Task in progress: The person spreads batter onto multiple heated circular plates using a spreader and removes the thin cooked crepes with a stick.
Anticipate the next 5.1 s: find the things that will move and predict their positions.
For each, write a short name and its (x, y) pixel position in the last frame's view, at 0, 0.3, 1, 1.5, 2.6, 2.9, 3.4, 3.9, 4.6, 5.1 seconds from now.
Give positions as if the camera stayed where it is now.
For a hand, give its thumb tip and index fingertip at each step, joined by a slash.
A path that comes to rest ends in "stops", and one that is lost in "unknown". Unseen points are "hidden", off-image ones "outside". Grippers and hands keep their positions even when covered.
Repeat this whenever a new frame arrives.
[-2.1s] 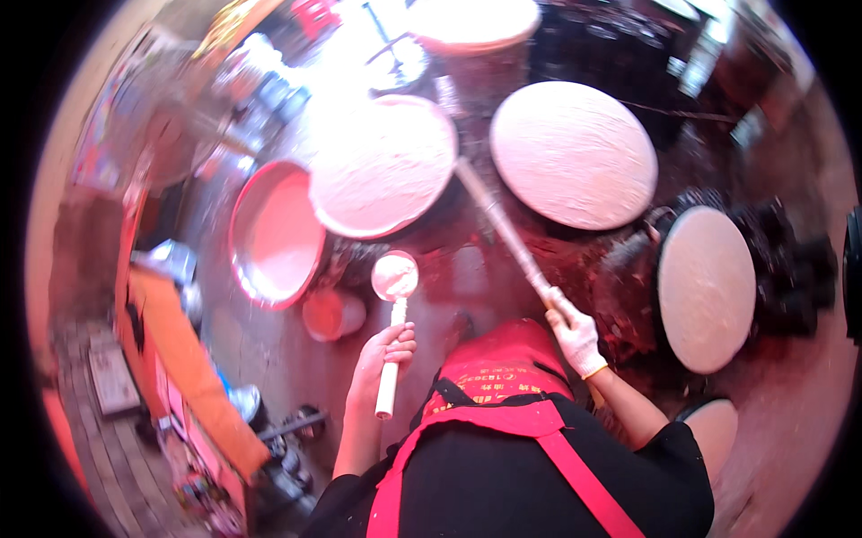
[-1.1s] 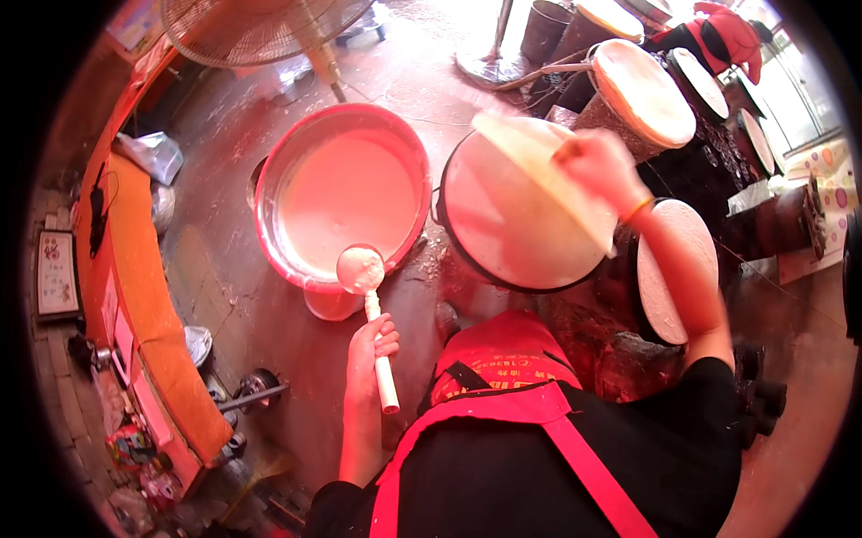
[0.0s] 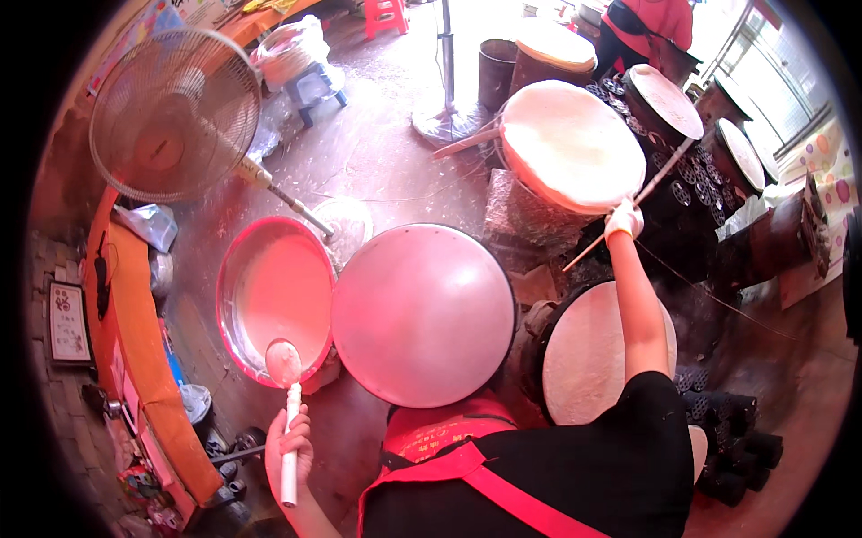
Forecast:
metal ladle with pale handle: (294, 397) (251, 350) (291, 328) (169, 303) (384, 316) (440, 325) (318, 276) (276, 356) (279, 362) (281, 383)
long flat wooden spreader stick: (629, 206) (552, 314) (323, 357) (276, 325) (451, 333) (485, 368) (460, 370) (455, 343) (456, 377) (447, 356)
left hand: (282, 412)/(300, 407) (261, 370)/(259, 359) (294, 329)/(301, 330) (168, 309)/(180, 311) (363, 340)/(358, 314) (435, 344)/(429, 329) (330, 302)/(331, 307) (290, 378)/(286, 380) (290, 381)/(296, 381) (297, 397)/(304, 390)
right hand: (630, 193)/(625, 199) (538, 330)/(532, 319) (336, 382)/(330, 356) (328, 393)/(308, 366) (477, 404)/(482, 373) (475, 418)/(488, 401) (461, 392)/(467, 370) (457, 346)/(466, 329) (455, 387)/(466, 370) (472, 401)/(470, 383)

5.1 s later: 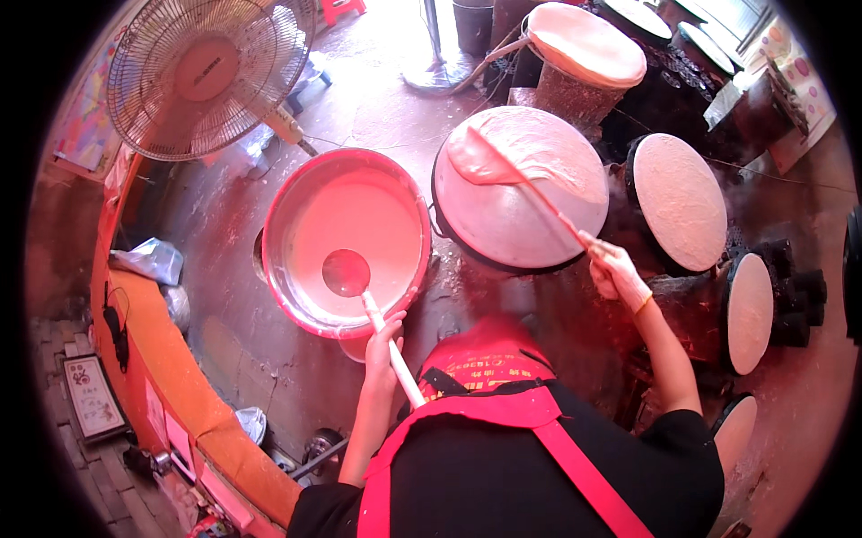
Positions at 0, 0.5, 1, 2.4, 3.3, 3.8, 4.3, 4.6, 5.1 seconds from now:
metal ladle with pale handle: (373, 312) (394, 341) (407, 320) (345, 344) (438, 321) (449, 302) (458, 303) (473, 240) (458, 249)
long flat wooden spreader stick: (555, 215) (577, 198) (576, 212) (475, 261) (576, 231) (543, 253) (580, 246) (578, 283) (588, 279)
left hand: (398, 322)/(402, 313) (425, 346)/(422, 338) (432, 330)/(434, 323) (363, 366)/(374, 356) (461, 342)/(465, 340) (456, 322)/(460, 319) (465, 320)/(460, 323) (484, 244)/(479, 247) (466, 259)/(461, 262)
right hand: (594, 249)/(583, 238) (579, 198)/(567, 192) (607, 247)/(596, 238) (483, 249)/(481, 242) (574, 243)/(572, 228) (546, 265)/(543, 250) (582, 264)/(582, 250) (574, 307)/(581, 295) (591, 282)/(587, 269)

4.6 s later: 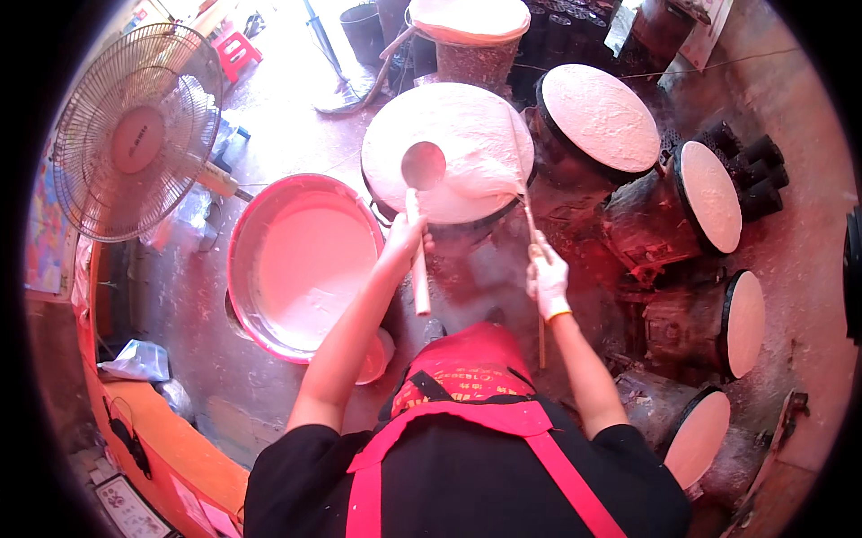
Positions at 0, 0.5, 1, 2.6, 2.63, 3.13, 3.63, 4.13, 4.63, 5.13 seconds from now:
metal ladle with pale handle: (415, 215) (399, 221) (372, 242) (740, 410) (738, 416) (687, 485) (718, 462) (762, 383) (757, 431) (744, 480)
long flat wooden spreader stick: (529, 222) (536, 213) (452, 285) (649, 509) (646, 513) outside (677, 517) (687, 528) outside outside
thin round crepe: (698, 438) (698, 438) (698, 438) (698, 438) (698, 438) (698, 438) (698, 438) (682, 464) outside outside
left hand: (425, 216)/(422, 220) (409, 227)/(406, 232) (381, 248)/(377, 253) (733, 412)/(730, 410) (731, 417)/(727, 416) (692, 477)/(683, 488) (717, 454)/(713, 471) (762, 381)/(754, 393) (755, 432)/(749, 433) (737, 485)/(730, 481)
right hand: (534, 245)/(538, 233) (540, 214)/(532, 206) (465, 317)/(470, 299) (620, 510)/(607, 508) (615, 514)/(603, 512) outside (653, 523)/(647, 520) (676, 523)/(673, 522) outside outside

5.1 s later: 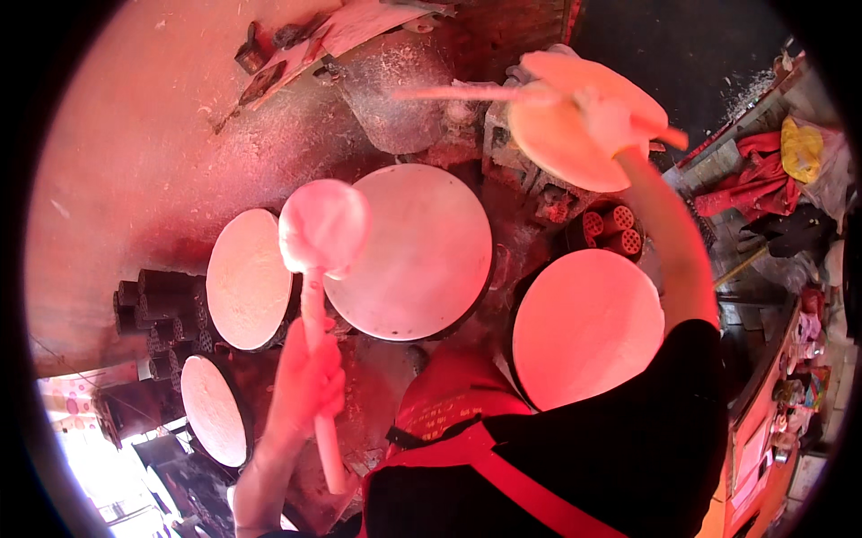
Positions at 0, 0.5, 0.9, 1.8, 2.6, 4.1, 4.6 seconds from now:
metal ladle with pale handle: (314, 296) (395, 270) (416, 250) (304, 306) (301, 373) (340, 453) (315, 403)
long flat wooden spreader stick: (545, 98) (522, 165) (516, 257) (441, 332) (419, 278) (440, 246) (440, 322)
thin round crepe: (582, 121) (574, 135) stops
left hand: (327, 340)/(337, 331) (399, 284)/(411, 284) (425, 255)/(427, 254) (309, 316)/(315, 299) (313, 383)/(329, 391) (358, 454)/(361, 455) (327, 414)/(328, 408)
right hand: (579, 106)/(578, 100) (560, 181)/(567, 174) (532, 276)/(519, 286) (433, 338)/(447, 319) (419, 287)/(424, 265) (462, 258)/(450, 249) (470, 353)/(462, 336)

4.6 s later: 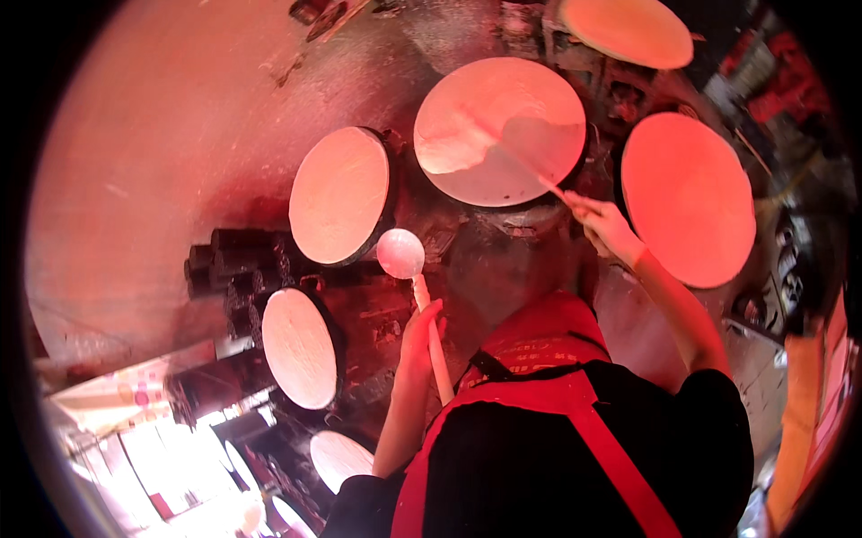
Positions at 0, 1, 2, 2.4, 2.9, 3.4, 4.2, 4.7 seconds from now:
metal ladle with pale handle: (422, 296) (378, 383) (440, 340) (471, 325) (470, 302) (477, 275) (461, 243) (450, 326)
long flat wooden spreader stick: (550, 186) (457, 229) (527, 218) (561, 175) (564, 190) (562, 185) (568, 207) (550, 259)
left hand: (435, 305)/(436, 302) (395, 390)/(394, 381) (457, 351)/(453, 339) (493, 335)/(489, 334) (486, 313)/(488, 314) (491, 279)/(490, 282) (471, 243)/(472, 248) (459, 327)/(460, 329)
right hand: (584, 212)/(573, 200) (460, 233)/(464, 218) (551, 237)/(538, 223) (568, 180)/(561, 169) (565, 201)/(563, 187) (583, 201)/(575, 186) (587, 232)/(587, 214) (583, 298)/(583, 271)

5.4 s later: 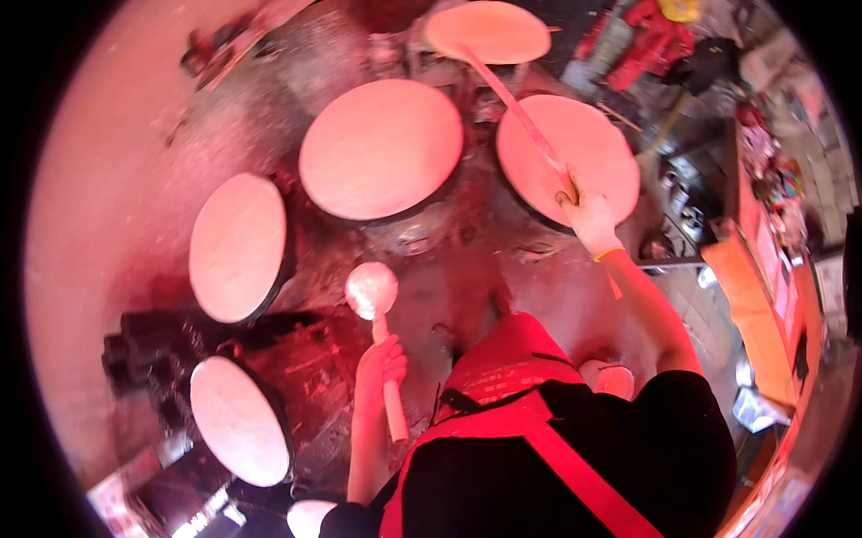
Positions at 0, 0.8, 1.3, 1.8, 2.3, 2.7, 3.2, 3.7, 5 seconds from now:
metal ladle with pale handle: (380, 334) (481, 276) (488, 257) (493, 233) (471, 221) (588, 208) (625, 177) (627, 126) (516, 410)
long flat wooden spreader stick: (550, 155) (544, 78) (592, 26) outside (491, 69) (625, 157) (669, 229) (641, 202) (634, 213)
thin round crepe: (568, 161) (568, 161) (578, 123) outside (551, 34) stops
left hand: (391, 339)/(388, 344) (481, 289)/(492, 278) (492, 265)/(500, 257) (500, 246)/(503, 243) (490, 241)/(488, 236) (601, 229)/(591, 222) (629, 189)/(621, 187) (634, 138)/(628, 140) (511, 400)/(521, 390)
right hand: (564, 193)/(571, 175) (575, 101)/(574, 104) (593, 47)/(583, 46) outside (530, 73)/(533, 68) (671, 202)/(662, 180) (684, 264)/(682, 244) (648, 212)/(646, 195) (647, 222)/(635, 207)

